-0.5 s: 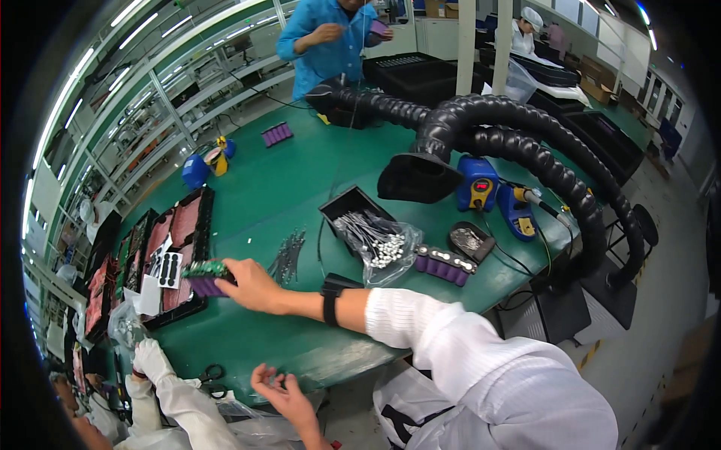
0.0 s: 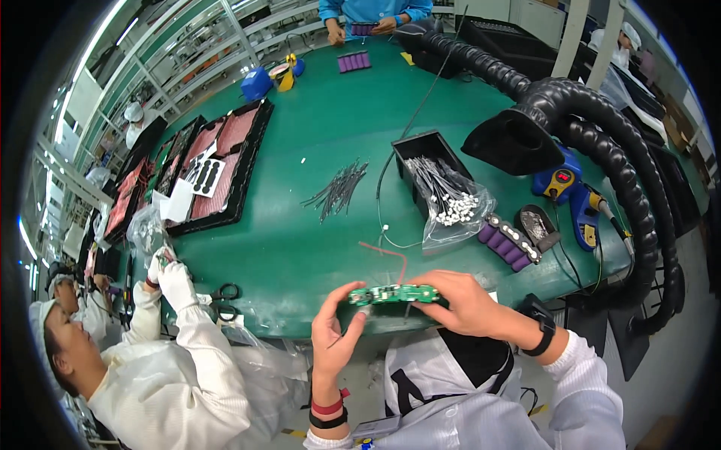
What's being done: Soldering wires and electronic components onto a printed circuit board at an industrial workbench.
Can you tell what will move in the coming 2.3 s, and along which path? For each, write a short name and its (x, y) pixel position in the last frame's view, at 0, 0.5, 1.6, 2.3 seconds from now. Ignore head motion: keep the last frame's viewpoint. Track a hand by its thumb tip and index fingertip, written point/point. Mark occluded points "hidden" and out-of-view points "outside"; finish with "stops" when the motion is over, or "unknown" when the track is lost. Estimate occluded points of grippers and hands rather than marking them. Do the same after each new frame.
purple battery pack with green circuit board and wires: (394, 295) (420, 301) (423, 295) (435, 292)
left hand: (362, 315)/(351, 281) (396, 317)/(390, 296) (414, 323)/(397, 308) (418, 318)/(408, 299)
right hand: (418, 307)/(410, 288) (454, 303)/(453, 277) (426, 362)/(418, 353) (444, 322)/(440, 311)

